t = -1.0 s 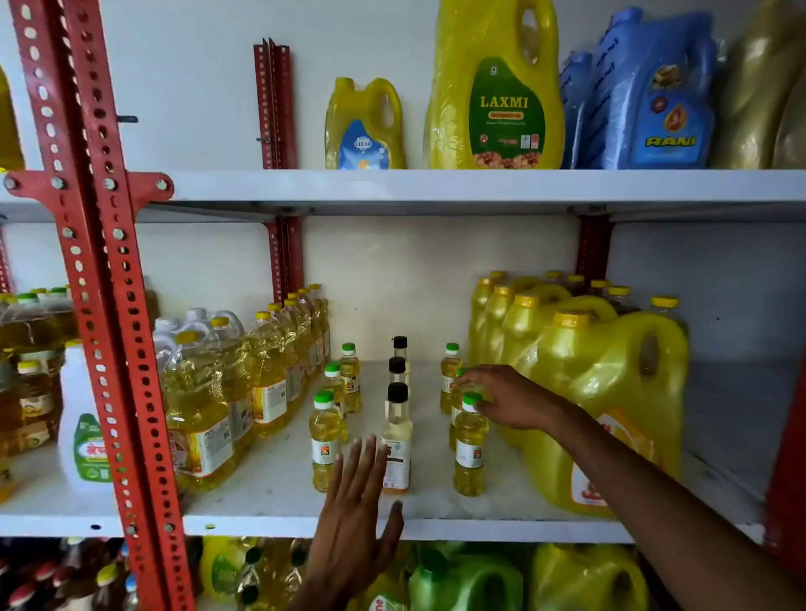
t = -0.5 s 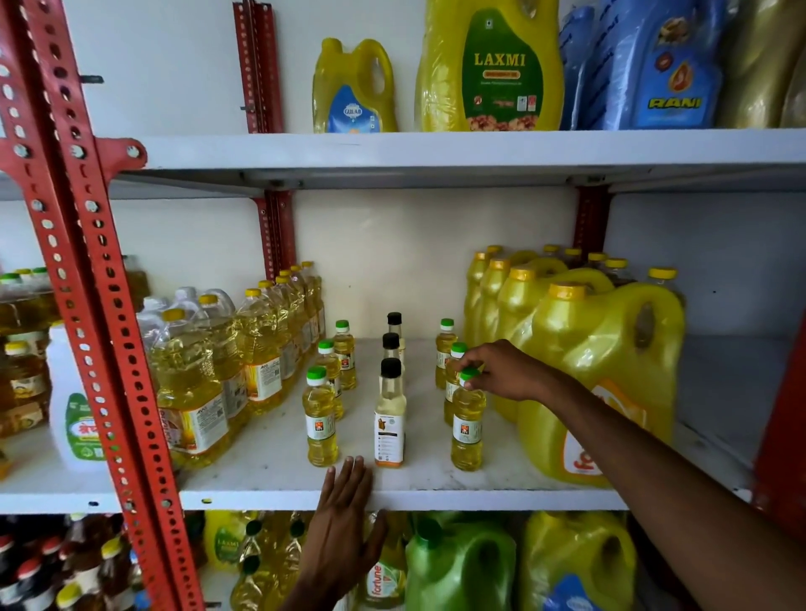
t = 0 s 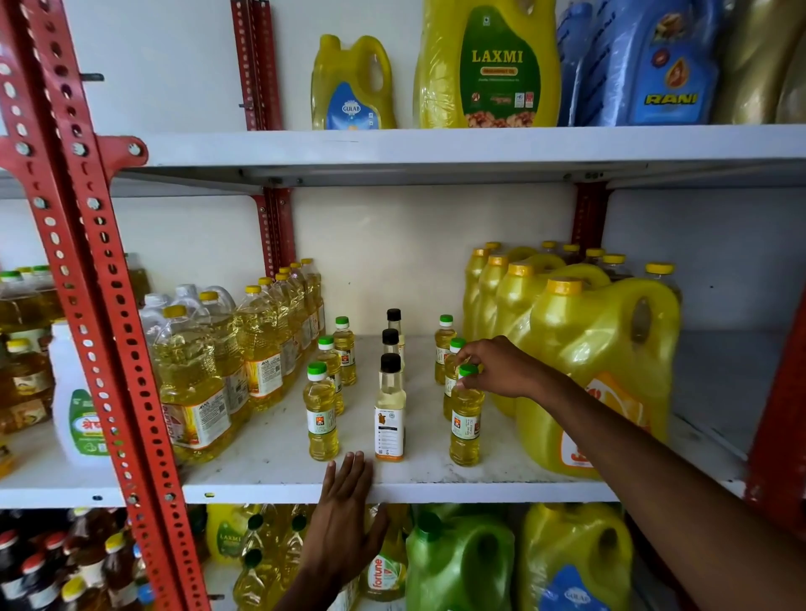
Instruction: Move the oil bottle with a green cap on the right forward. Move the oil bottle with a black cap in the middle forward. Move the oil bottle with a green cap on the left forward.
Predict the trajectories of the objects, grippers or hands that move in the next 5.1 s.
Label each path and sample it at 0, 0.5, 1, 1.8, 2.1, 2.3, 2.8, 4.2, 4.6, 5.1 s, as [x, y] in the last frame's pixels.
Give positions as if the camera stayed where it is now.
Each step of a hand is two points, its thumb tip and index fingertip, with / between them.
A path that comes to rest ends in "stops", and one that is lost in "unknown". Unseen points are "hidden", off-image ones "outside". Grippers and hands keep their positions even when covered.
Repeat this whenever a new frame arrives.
square oil bottle with black cap: [389, 413] [389, 413] [389, 413] [389, 413] [390, 413] [391, 413] [391, 416] [392, 429] stops
left hand: [390, 510]/[372, 463] [389, 509]/[370, 462] [389, 511]/[370, 463] [353, 511]/[345, 464] [354, 512]/[344, 462] [354, 513]/[344, 464] [353, 513]/[344, 463] [353, 515]/[343, 463] [293, 507]/[284, 462] [292, 509]/[285, 462]
right hand: [457, 387]/[456, 363] [466, 398]/[461, 373] [464, 402]/[460, 377] [400, 373]/[377, 346] [398, 372]/[376, 364] [386, 373]/[377, 360] [379, 378]/[379, 360] [382, 400]/[377, 374] [325, 381]/[317, 348] [309, 387]/[304, 370]

